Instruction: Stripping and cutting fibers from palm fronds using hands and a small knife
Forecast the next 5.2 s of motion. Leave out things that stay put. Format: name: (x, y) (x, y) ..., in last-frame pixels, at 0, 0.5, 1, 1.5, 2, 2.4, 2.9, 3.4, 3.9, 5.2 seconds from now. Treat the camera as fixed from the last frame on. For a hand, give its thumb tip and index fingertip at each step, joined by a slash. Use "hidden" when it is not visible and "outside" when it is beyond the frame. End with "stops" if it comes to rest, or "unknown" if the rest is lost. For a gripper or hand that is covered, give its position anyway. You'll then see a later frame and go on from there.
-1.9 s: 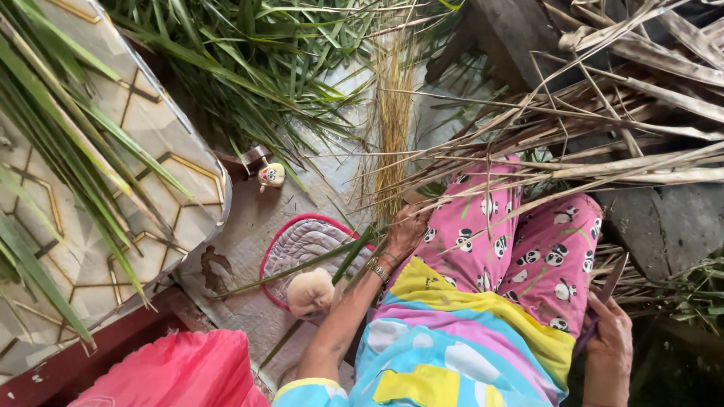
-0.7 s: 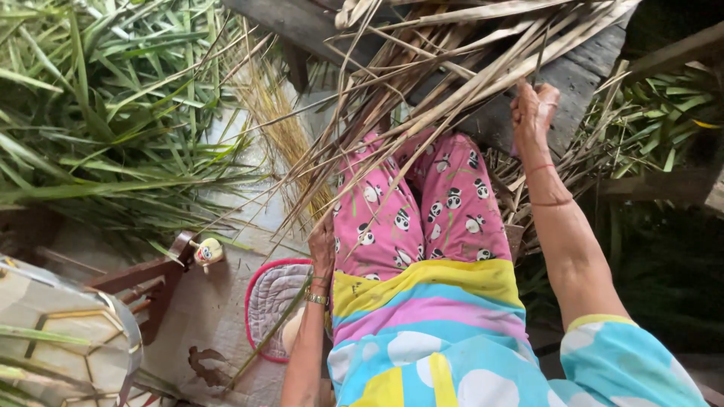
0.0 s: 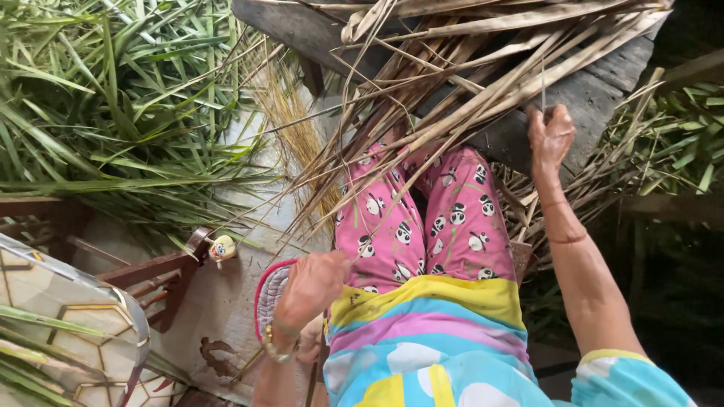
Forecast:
small knife with purple handle: (544, 99) (522, 110) (518, 108) (519, 107) (519, 108) (521, 110) (523, 115) (506, 115) (502, 113) (510, 115)
folded dried palm frond: (368, 20) outside outside outside outside (408, 22) (441, 58) (454, 69) (430, 96) (474, 101)
left hand: (346, 264)/(340, 276) (393, 30)/outside outside (387, 17)/(379, 8) outside/(390, 3) (423, 50)/(424, 47) (452, 102)/(453, 101) (460, 113)/(458, 109) (447, 88)/(444, 67) outside/(440, 21)
right hand: (533, 111)/(537, 118) (527, 117)/(530, 118) (522, 115)/(527, 117) (523, 118)/(528, 117) (521, 120)/(529, 117) (522, 121)/(533, 111) (520, 125)/(538, 108) (512, 127)/(516, 112) (516, 118)/(513, 108) (515, 122)/(518, 114)

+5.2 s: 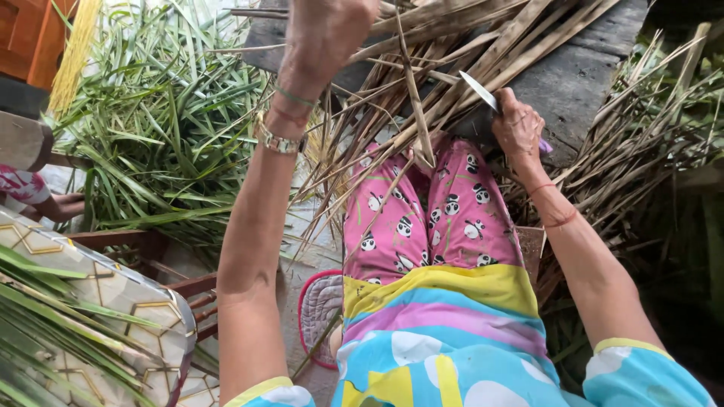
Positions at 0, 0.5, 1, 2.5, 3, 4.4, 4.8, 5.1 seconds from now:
small knife with purple handle: (492, 102) (529, 73) hidden hidden (598, 214) (617, 257) outside (690, 238)
folded dried palm frond: (412, 90) (400, 98) (414, 103) (413, 120) stops
dried palm leaflet with thin midrib: hidden hidden (417, 48) (656, 78) (610, 271) (596, 206) (617, 225) (594, 239)
left hand: outside/(356, 30) (402, 175)/(415, 147) (431, 192)/(436, 185) (449, 217)/(453, 208) (599, 346)/(622, 346) (519, 240)/(526, 245) (517, 253)/(520, 264) (532, 253)/(536, 258)
right hand: (498, 108)/(500, 99) (522, 72)/(515, 78) (434, 2)/outside outside (654, 174)/(661, 179) (615, 266)/(621, 255) (681, 212)/(686, 183) (646, 225)/(637, 213)

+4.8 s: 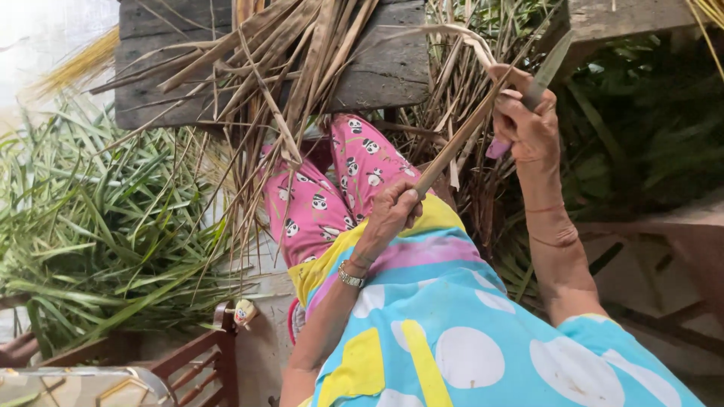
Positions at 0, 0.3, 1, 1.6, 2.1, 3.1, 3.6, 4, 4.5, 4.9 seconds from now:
small knife with purple handle: (535, 90) (508, 112) (446, 138) (440, 141) (428, 180) (449, 171) (459, 167) (447, 155) (413, 190) (416, 186)
dried palm leaflet with thin midrib: (466, 130) (455, 150) (424, 149) (412, 177) (392, 168) (296, 157) (415, 157) (440, 153) (430, 151) (447, 137)
left hand: (413, 193)/(419, 201) (423, 187)/(430, 190) (415, 147)/(417, 146) (423, 133)/(425, 132) (368, 130)/(373, 126) (284, 189)/(300, 186) (410, 179)/(417, 173) (415, 194)/(421, 192) (411, 186)/(416, 189) (416, 189)/(415, 192)
right hand: (498, 95)/(490, 70) (474, 117)/(467, 111) (428, 143)/(426, 152) (414, 138)/(442, 172) (419, 185)/(421, 196) (521, 121)/(517, 127) (458, 174)/(450, 164) (446, 162)/(436, 147) (416, 197)/(410, 179) (418, 195)/(417, 184)

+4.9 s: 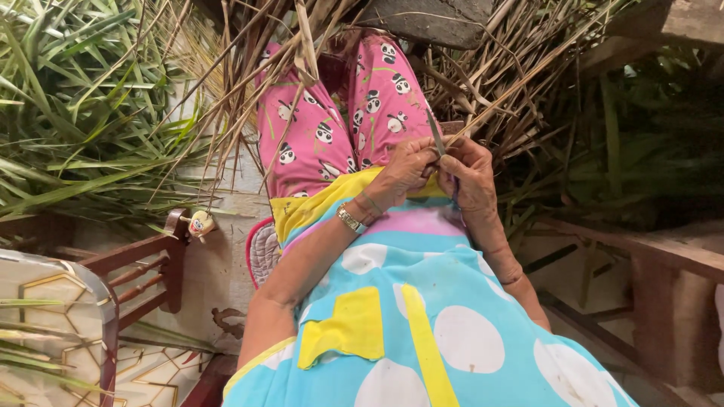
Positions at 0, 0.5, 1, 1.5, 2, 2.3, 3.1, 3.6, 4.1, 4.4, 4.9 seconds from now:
small knife with purple handle: (440, 147) (440, 146) (441, 151) (442, 147) (442, 136) (450, 128) (465, 125) (510, 89) (591, 47) (595, 33) (460, 130)
dried palm leaflet with thin midrib: (498, 102) (501, 101) (501, 104) (504, 102) (491, 101) (479, 92) (474, 92) (492, 101) (507, 99) (497, 92) (504, 97)
left hand: (443, 151)/(441, 154) (441, 154)/(441, 153) (444, 151)/(442, 155) (445, 151)/(443, 151) (445, 146)/(442, 149) (446, 141)/(444, 148) (443, 148)/(442, 155) (444, 156)/(434, 167) (441, 156)/(434, 171) (437, 136)/(443, 144) (451, 133)/(450, 145)
right hand: (440, 157)/(441, 144) (440, 154)/(442, 142) (439, 164)/(441, 143) (439, 158)/(443, 150) (442, 145)/(445, 140) (449, 133)/(448, 131) (464, 101)/(459, 103) (528, 43)/(514, 57) (616, 3)/(616, 17) (601, 38)/(602, 24) (459, 143)/(462, 114)

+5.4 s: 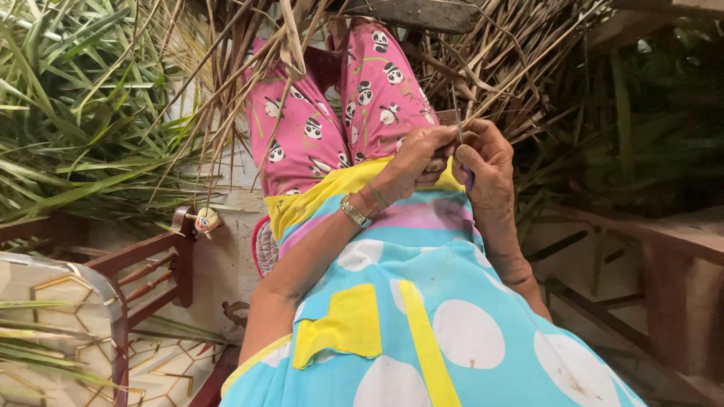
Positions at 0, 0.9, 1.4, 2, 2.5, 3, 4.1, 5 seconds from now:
small knife with purple handle: (459, 131) (462, 138) (496, 121) (482, 121) (514, 105) (512, 97) (474, 109) (498, 139)
dried palm leaflet with thin midrib: (515, 79) (525, 84) (518, 88) (510, 89) (504, 94) (488, 99) (480, 92) (523, 101)
left hand: (457, 129)/(450, 148) (457, 138)/(437, 158) (456, 141)/(455, 164) (447, 144)/(446, 152) (414, 162)/(417, 169) (389, 178)/(397, 181) (426, 137)/(432, 151) (455, 157)/(450, 174)
right hand: (459, 146)/(461, 128) (458, 153)/(466, 134) (492, 119)/(494, 107) (479, 118)/(479, 109) (519, 83)/(514, 83) (515, 77)/(509, 75) (470, 121)/(471, 105) (509, 119)/(498, 114)

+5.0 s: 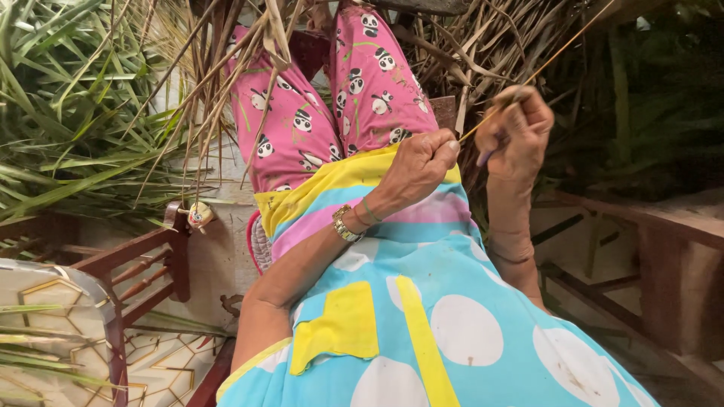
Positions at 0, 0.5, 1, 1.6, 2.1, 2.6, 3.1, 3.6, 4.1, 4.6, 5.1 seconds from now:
small knife with purple handle: (500, 124) (464, 128) (528, 101) (568, 73) (590, 58) (606, 54) (601, 62) (456, 92) (464, 96) (445, 94) (455, 91)
dried palm leaflet with thin midrib: (526, 84) (540, 84) (533, 83) (522, 88) (510, 93) (508, 103) (489, 154) (391, 177) (427, 109) (428, 104) (431, 105)
left hand: (455, 144)/(450, 162) (457, 137)/(447, 152) (436, 149)/(425, 165) (400, 161)/(389, 177) (376, 170)/(367, 184) (388, 173)/(374, 185) (357, 123)/(362, 119) (413, 100)/(424, 97) (435, 109)/(433, 106) (430, 102)/(426, 110) (424, 116)/(419, 125)
right hand: (511, 102)/(499, 97) (459, 142)/(461, 126) (527, 98)/(515, 91) (575, 62)/(559, 59) (622, 33)/(595, 32) (639, 27)/(616, 20) (610, 34)/(599, 40) (449, 100)/(444, 78) (463, 57)/(454, 56) (440, 97)/(436, 90) (450, 86)/(447, 82)

